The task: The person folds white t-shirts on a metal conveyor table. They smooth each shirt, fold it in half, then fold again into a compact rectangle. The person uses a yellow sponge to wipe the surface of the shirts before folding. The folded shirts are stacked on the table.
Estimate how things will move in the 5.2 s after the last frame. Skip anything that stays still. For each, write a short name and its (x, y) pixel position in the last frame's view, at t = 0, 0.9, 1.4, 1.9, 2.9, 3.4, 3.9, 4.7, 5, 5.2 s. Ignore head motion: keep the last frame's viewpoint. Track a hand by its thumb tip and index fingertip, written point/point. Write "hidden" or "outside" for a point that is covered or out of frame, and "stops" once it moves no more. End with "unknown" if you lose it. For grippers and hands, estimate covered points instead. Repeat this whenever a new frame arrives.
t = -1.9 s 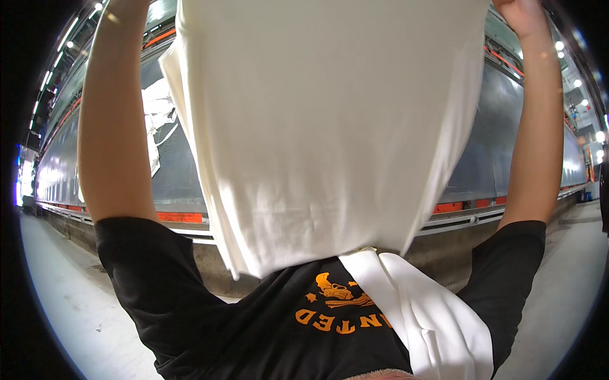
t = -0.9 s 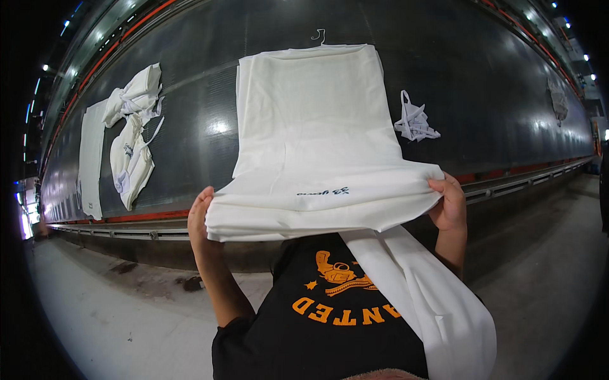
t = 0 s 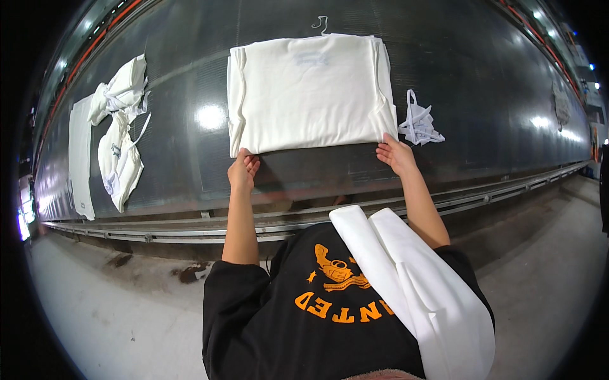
stack of white t-shirts: (312, 93) (317, 159) (316, 135) (318, 129) (320, 129) (326, 79) (288, 114) (307, 134) stops
white fabric tie strip: (419, 123) (419, 123) (419, 123) (419, 123) (481, 171) (373, 251) (322, 168) (322, 174) (322, 170) (316, 170)
left hand: (242, 148)/(248, 153) (228, 203)/(232, 197) (206, 137)/(217, 139) (235, 160)/(232, 163) (241, 123)/(247, 118) (321, 33)/(319, 38) (242, 120)/(250, 115) (269, 88)/(262, 93) (278, 39)/(280, 45) (299, 66)/(299, 68)
right hand: (387, 134)/(385, 140) (407, 184)/(405, 177) (417, 124)/(412, 125) (395, 148)/(392, 148) (530, 156)/(525, 148) (306, 228)/(295, 220) (301, 143)/(300, 145) (328, 186)/(329, 175) (342, 185)/(344, 184) (337, 175)/(338, 178)

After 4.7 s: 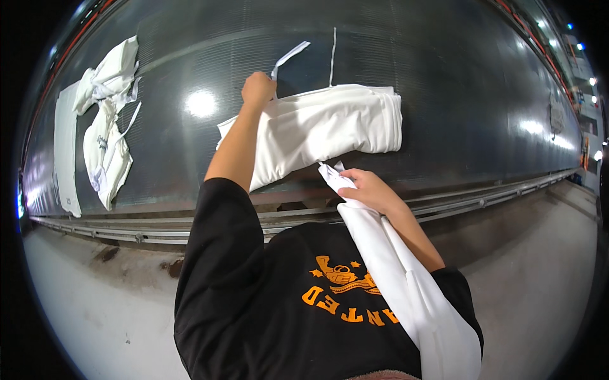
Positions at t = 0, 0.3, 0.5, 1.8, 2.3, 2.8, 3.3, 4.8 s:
white fabric tie strip: (333, 176) (339, 174) (339, 180) (327, 174) (329, 153) (320, 153) (331, 164) (316, 200)
left hand: (279, 79)/(269, 83) (301, 28)/(302, 34) (334, 64)/(332, 66) (358, 99)/(353, 128) (323, 107)/(318, 109) (301, 147)/(310, 152) (233, 144)/(242, 136) (391, 133)/(409, 114)
right hand: (342, 191)/(341, 178) (355, 189)/(355, 187) (355, 182)/(355, 185) (321, 170)/(321, 167) (329, 150)/(325, 162) (324, 159)/(328, 171) (335, 158)/(332, 166) (329, 153)/(327, 150)

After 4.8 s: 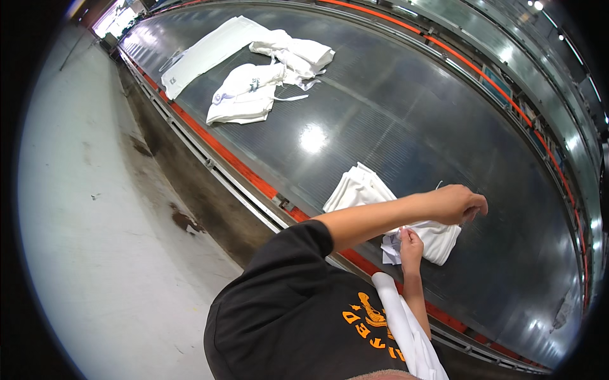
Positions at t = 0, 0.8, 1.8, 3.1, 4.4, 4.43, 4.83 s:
stack of white t-shirts: (390, 211) (390, 211) (390, 211) (425, 203) (249, 66) (245, 44) (258, 40)
white fabric tie strip: (393, 243) (402, 227) (400, 230) (395, 200) (254, 77) (260, 53) (271, 30)
left hand: (465, 220)/(477, 215) (399, 229)/(401, 226) (395, 218)/(393, 215) (368, 163)/(391, 156) (226, 41)/(240, 38) (224, 25)/(238, 22) (236, 27)/(240, 34)
right hand: (404, 231)/(402, 230) (410, 231)/(408, 233) (409, 241)/(407, 242) (488, 320)/(486, 297) (333, 89)/(338, 80) (331, 64)/(336, 56) (329, 50)/(332, 49)

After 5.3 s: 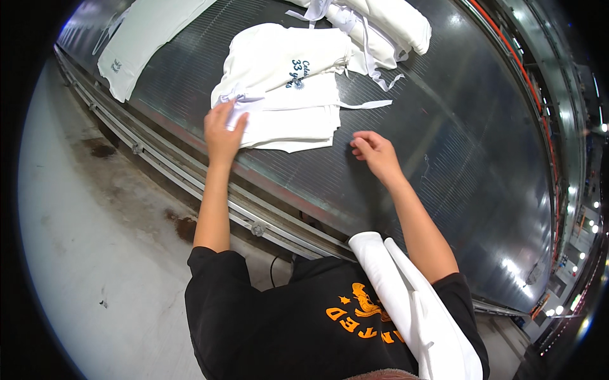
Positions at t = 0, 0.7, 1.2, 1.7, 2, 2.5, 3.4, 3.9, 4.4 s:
white fabric tie strip: (240, 106) (293, 124) (473, 197) (461, 229) (454, 228) stops
left hand: (245, 115)/(233, 101) (369, 186)/(373, 177) (247, 142)/(255, 141) (268, 116)/(280, 122) (262, 105)/(276, 110) (271, 112)/(289, 120) (283, 128)/(286, 132) (325, 86)/(303, 81) (307, 83)/(294, 82)
right hand: (358, 140)/(354, 137) (378, 150)/(360, 152) (537, 253)/(532, 246) (516, 246)/(507, 237) (504, 249)/(496, 240) (491, 243)/(481, 236) (468, 235)/(457, 232) (457, 224)/(449, 221) (455, 232)/(449, 228)

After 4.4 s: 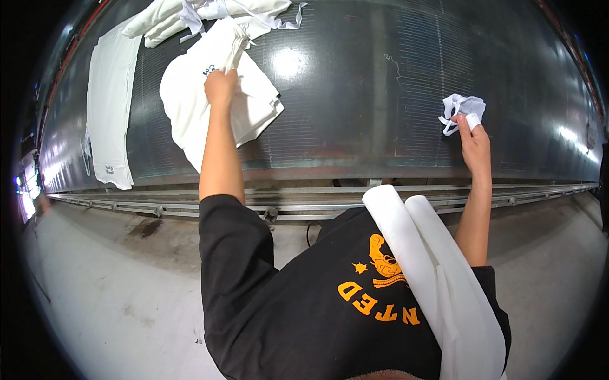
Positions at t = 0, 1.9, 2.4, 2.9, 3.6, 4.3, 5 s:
stack of white t-shirts with blue print: (219, 90) (176, 152) (513, 206) (575, 222) (573, 135) (480, 97) (513, 115)
white fabric tie strip: (462, 111) (294, 154) (524, 204) (563, 218) (567, 170) (571, 150) (558, 143)
left hand: (233, 74)/(226, 81) (132, 215)/(136, 181) unknown
right hand: (462, 117)/(456, 116) outside unknown

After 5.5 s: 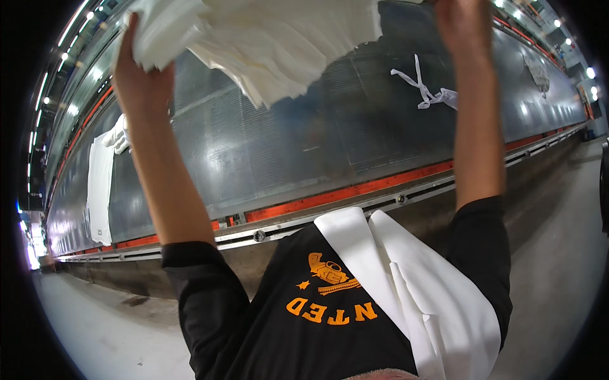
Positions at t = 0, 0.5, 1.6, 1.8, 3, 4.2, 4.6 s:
stack of white t-shirts with blue print: (281, 43) (316, 105) (298, 13) (303, 65) (299, 119) (310, 140) (310, 140)
left hand: (127, 30)/(136, 21) (107, 24)/(121, 14) unknown

